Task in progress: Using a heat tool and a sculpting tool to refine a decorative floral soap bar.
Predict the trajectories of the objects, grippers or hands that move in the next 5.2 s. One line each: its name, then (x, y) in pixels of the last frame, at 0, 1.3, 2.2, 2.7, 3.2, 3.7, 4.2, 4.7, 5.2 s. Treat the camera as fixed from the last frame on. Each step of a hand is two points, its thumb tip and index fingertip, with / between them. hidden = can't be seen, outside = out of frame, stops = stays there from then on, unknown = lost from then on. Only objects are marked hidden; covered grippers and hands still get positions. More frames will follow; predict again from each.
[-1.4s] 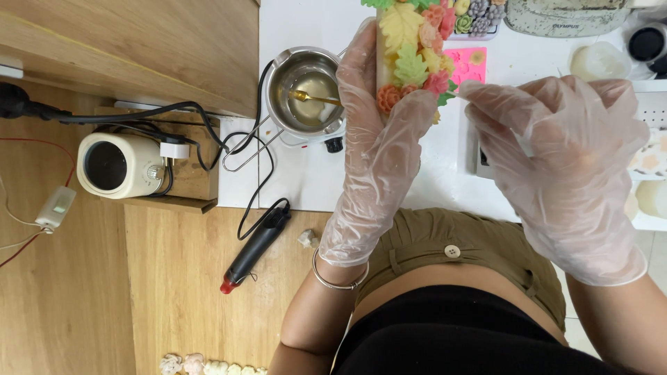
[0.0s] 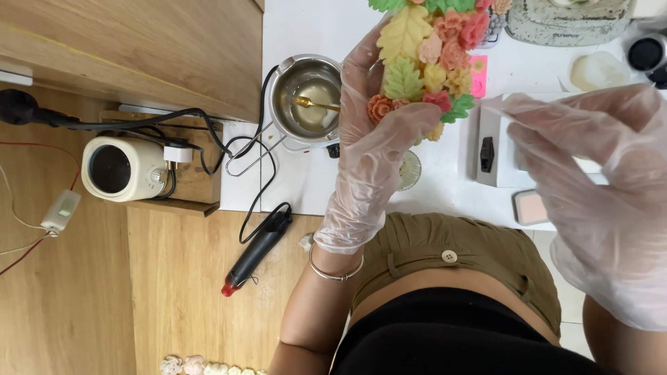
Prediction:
yellow sculpting tool with white tips: (498, 110) (481, 113) (475, 105) (472, 101) (472, 98) (476, 97) (478, 102) stops
left hand: (431, 110)/(389, 36) (466, 95)/(400, 40) (439, 104)/(394, 40) (448, 106)/(387, 45) (451, 108)/(385, 55) (452, 109)/(385, 50) (451, 112)/(390, 47) (451, 113)/(394, 50) (456, 113)/(393, 50)
right hand: (512, 127)/(532, 120) (493, 134)/(497, 109) (505, 136)/(495, 110) (487, 128)/(484, 103) (488, 121)/(488, 100) (497, 125)/(493, 95) (492, 117)/(496, 88) (493, 120)/(499, 93) (492, 119)/(500, 99)

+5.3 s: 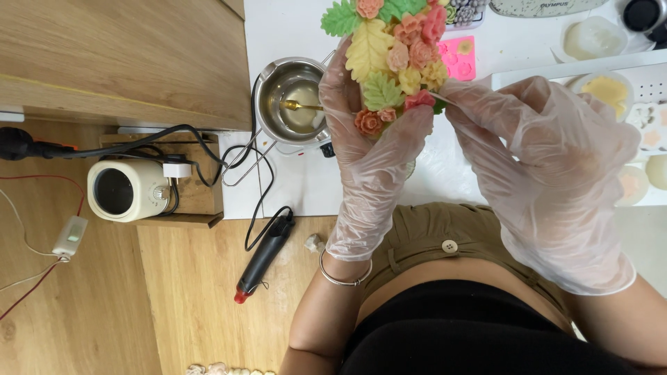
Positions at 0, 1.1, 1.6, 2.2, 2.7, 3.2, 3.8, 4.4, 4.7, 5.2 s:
left hand: (426, 108)/(353, 52) (422, 108)/(348, 49) (423, 106)/(351, 54) (421, 106)/(345, 56) (422, 105)/(349, 55) (422, 107)/(351, 53) (434, 109)/(357, 66) (421, 110)/(351, 69) (424, 112)/(356, 60) (428, 114)/(355, 60)
right hand: (459, 109)/(455, 87) (475, 137)/(467, 110) (465, 127)/(461, 108) (462, 117)/(454, 94) (465, 121)/(461, 99) (468, 112)/(463, 88) (464, 116)/(459, 83) (466, 115)/(467, 83) (475, 133)/(463, 100) (477, 120)/(463, 89)

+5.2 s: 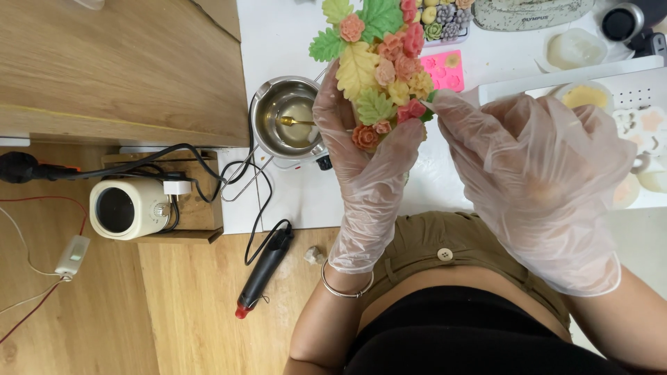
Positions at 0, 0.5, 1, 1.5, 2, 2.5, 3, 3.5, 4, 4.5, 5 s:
floral soap bar: (379, 73) (372, 73) (369, 75) (368, 74) (385, 74) (392, 74) (428, 100) (441, 114) (469, 123) (414, 116) (429, 128)
yellow sculpting tool with white tips: (430, 107) (428, 108) (424, 113) (439, 126) (440, 122) (440, 120) (546, 132) (514, 157) (518, 176) (524, 195) (489, 130)
left hand: (414, 121)/(343, 73) (407, 123)/(338, 69) (406, 119)/(336, 77) (401, 111)/(333, 68) (386, 128)/(357, 74) (390, 125)/(362, 63) (416, 184)/(395, 64) (433, 193)/(418, 86) (461, 187)/(454, 86) (335, 96)/(421, 60) (445, 133)/(446, 94)
right hand: (460, 125)/(445, 97) (453, 123)/(441, 95) (454, 128)/(437, 109) (458, 138)/(451, 118) (419, 131)/(422, 127) (437, 128)/(438, 117) (576, 50)/(530, 48) (533, 87)/(488, 94) (548, 101)/(523, 117) (518, 152)/(477, 155) (502, 135)/(480, 114)

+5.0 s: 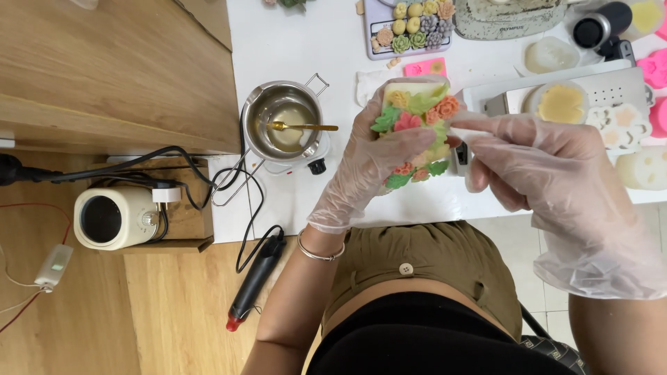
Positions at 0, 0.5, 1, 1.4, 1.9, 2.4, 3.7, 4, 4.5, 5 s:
yellow sculpting tool with white tips: (471, 135) (454, 138) (449, 142) (443, 142) (450, 138) stops
left hand: (431, 138)/(430, 102) (408, 108)/(431, 93) (416, 118)/(434, 97) (408, 122)/(424, 94) (418, 112)/(432, 89) (420, 115)/(430, 95) (417, 120)/(420, 92) (420, 117)/(419, 86) (421, 125)/(416, 98) (420, 121)/(413, 92)
right hand: (483, 140)/(463, 120) (466, 145)/(447, 135) (461, 146)/(444, 143) (457, 145)/(438, 140) (463, 146)/(443, 130) (467, 145)/(446, 127) (462, 145)/(449, 120) (459, 143)/(448, 117) (461, 143)/(449, 120) (460, 143)/(448, 114)

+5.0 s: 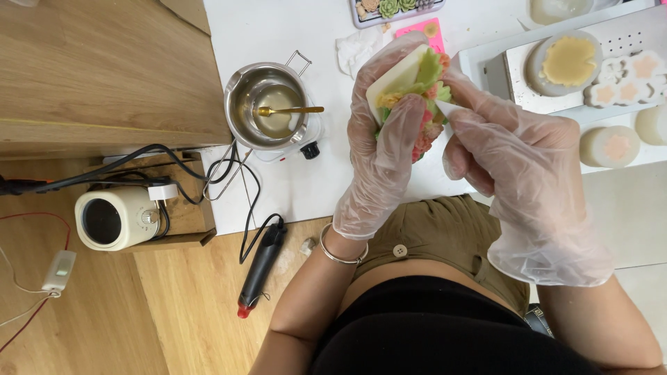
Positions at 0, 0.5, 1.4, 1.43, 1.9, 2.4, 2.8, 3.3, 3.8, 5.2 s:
floral soap bar: (411, 98) (413, 99) (408, 101) (408, 101) (408, 100) (408, 99) (408, 100) (409, 93) (415, 91) (424, 66)
yellow sculpting tool with white tips: (448, 108) (455, 106) (447, 112) (447, 112) (446, 112) (447, 113) (474, 126) (477, 161) (556, 148) (537, 165)
left hand: (416, 95)/(406, 63) (408, 94)/(406, 60) (408, 97)/(404, 63) (408, 97)/(404, 63) (408, 96)/(404, 62) (411, 101)/(401, 66) (391, 90)/(395, 57) (379, 80)/(403, 48) (327, 55)/(424, 34) (368, 67)/(399, 6)
right hand: (461, 114)/(447, 84) (470, 113)/(453, 83) (458, 122)/(446, 85) (458, 121)/(445, 85) (457, 120)/(444, 84) (457, 118)/(447, 79) (472, 110)/(454, 83) (438, 152)/(429, 111) (575, 97)/(570, 76) (522, 104)/(537, 61)

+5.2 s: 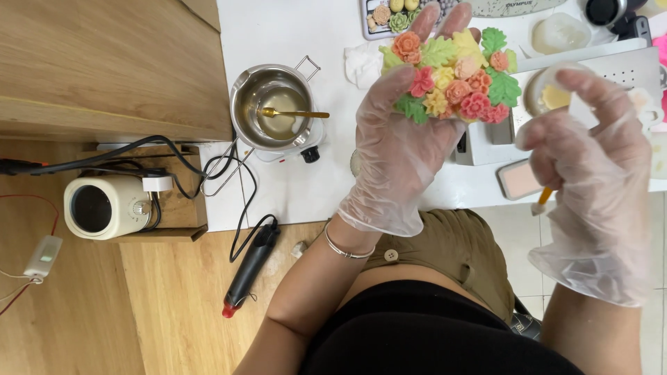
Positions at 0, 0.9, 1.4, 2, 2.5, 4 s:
yellow sculpting tool with white tips: (552, 182) (482, 109) (476, 109) stops
left hand: (401, 72)/(431, 16) (435, 99)/(424, 39) (442, 106)/(428, 37) (443, 105)/(426, 38) (444, 104)/(426, 45) (433, 102)/(448, 93)
right hand: (542, 122)/(560, 82) (490, 122)/(488, 91) (482, 121)/(480, 88) (481, 124)/(480, 92) (484, 124)/(484, 92) (487, 130)/(483, 96)

